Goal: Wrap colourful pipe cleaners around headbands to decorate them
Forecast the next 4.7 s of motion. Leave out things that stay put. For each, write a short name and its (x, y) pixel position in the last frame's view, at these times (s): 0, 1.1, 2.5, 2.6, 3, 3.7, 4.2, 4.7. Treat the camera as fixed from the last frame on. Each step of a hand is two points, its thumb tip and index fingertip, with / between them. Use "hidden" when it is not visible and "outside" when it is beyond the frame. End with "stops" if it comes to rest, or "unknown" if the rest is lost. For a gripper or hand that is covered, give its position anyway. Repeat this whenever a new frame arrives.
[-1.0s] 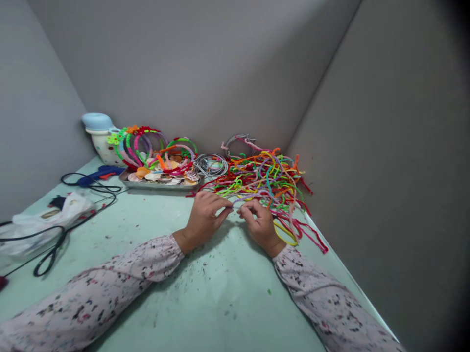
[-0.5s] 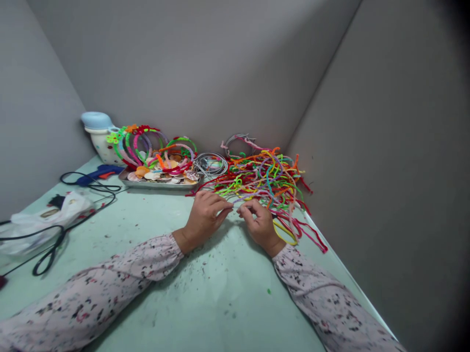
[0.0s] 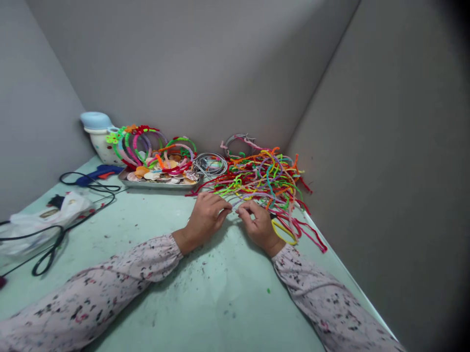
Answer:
purple pipe cleaner: (261, 185) (261, 187) (259, 184) (261, 180) (242, 172) (270, 208) (263, 203) (262, 246)
thin silver headband: (234, 209) (234, 209) (231, 206) (231, 206) (228, 202) (231, 203) (233, 202) (234, 209)
left hand: (231, 210)/(232, 209) (231, 210)/(231, 210) (228, 205)/(227, 208) (226, 203)/(226, 206) (215, 194)/(217, 197) (222, 199)/(224, 201) (226, 205)/(228, 209) (228, 205)/(227, 215)
right hand: (241, 211)/(239, 213) (241, 211)/(239, 212) (237, 213)/(241, 190) (237, 214)/(242, 190) (236, 216)/(236, 200) stops

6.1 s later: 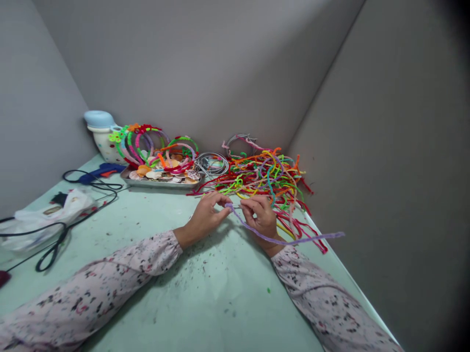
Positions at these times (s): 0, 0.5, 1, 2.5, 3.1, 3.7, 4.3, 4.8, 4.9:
purple pipe cleaner: (281, 242) (279, 209) (264, 190) (244, 186) (239, 188) (237, 190) (243, 186) stops

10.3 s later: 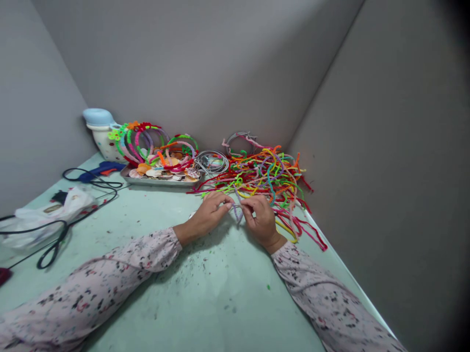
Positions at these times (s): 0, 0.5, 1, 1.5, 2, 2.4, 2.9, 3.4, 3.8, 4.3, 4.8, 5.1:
purple pipe cleaner: (239, 211) (236, 211) (237, 211) (237, 212) (239, 214) (241, 216) (244, 216) (242, 216) (241, 215) (244, 221) (274, 207) (267, 222)

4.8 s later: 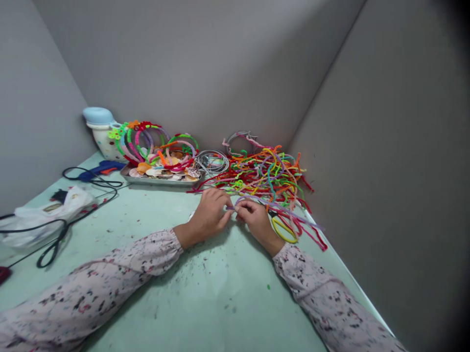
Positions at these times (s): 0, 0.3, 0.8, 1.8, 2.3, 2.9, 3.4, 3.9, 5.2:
purple pipe cleaner: (274, 207) (267, 223) (271, 217) (271, 193) (266, 192) (268, 198) (264, 182) (261, 180) (250, 183)
right hand: (237, 207)/(236, 212) (238, 206)/(236, 210) (235, 207)/(236, 214) (238, 207)/(233, 204) (238, 207)/(233, 203) (239, 207)/(232, 203) (238, 207)/(232, 203) (238, 207)/(232, 206) (239, 207)/(234, 210)

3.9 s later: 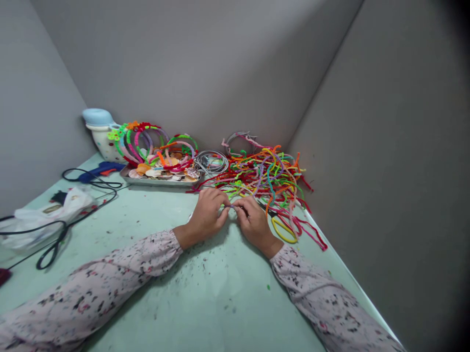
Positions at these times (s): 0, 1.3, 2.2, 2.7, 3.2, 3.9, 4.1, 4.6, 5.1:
purple pipe cleaner: (260, 180) (249, 184) (248, 183) (239, 195) (237, 193) (261, 213) (261, 223) (261, 228) (259, 229)
thin silver headband: (231, 205) (232, 207) (232, 201) (227, 206) (224, 200) (229, 202) (231, 200) stops
left hand: (228, 208)/(230, 207) (228, 210)/(231, 208) (224, 200)/(226, 202) (222, 196)/(224, 198) (217, 192)/(219, 193) (225, 197)/(227, 201) (227, 199)/(229, 201) (230, 204)/(232, 206) (230, 204)/(232, 205)
right hand: (238, 207)/(232, 206) (238, 207)/(233, 210) (241, 208)/(237, 204) (234, 213)/(229, 205) (230, 223)/(225, 215) (236, 212)/(229, 204) (238, 211)/(232, 206) (238, 210)/(234, 201) (238, 209)/(236, 203)

